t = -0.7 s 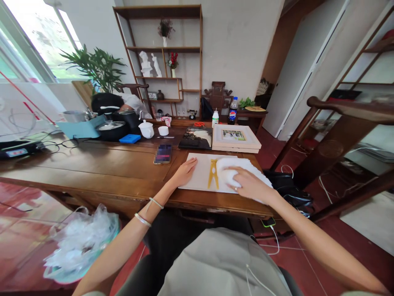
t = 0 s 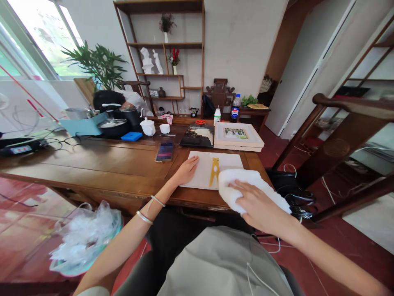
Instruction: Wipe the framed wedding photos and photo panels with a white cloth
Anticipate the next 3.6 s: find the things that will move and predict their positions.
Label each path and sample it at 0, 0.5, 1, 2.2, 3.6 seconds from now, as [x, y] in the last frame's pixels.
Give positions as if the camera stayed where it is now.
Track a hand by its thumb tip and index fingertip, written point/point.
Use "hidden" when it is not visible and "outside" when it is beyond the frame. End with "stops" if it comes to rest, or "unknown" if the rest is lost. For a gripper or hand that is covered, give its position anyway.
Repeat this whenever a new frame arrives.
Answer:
white cloth: [249, 190] [237, 161] [229, 172] [215, 170] [240, 156]
right hand: [247, 209]/[235, 206] [224, 164]/[226, 163] [223, 187]/[215, 183] [199, 185]/[198, 179] [233, 160]/[231, 160]

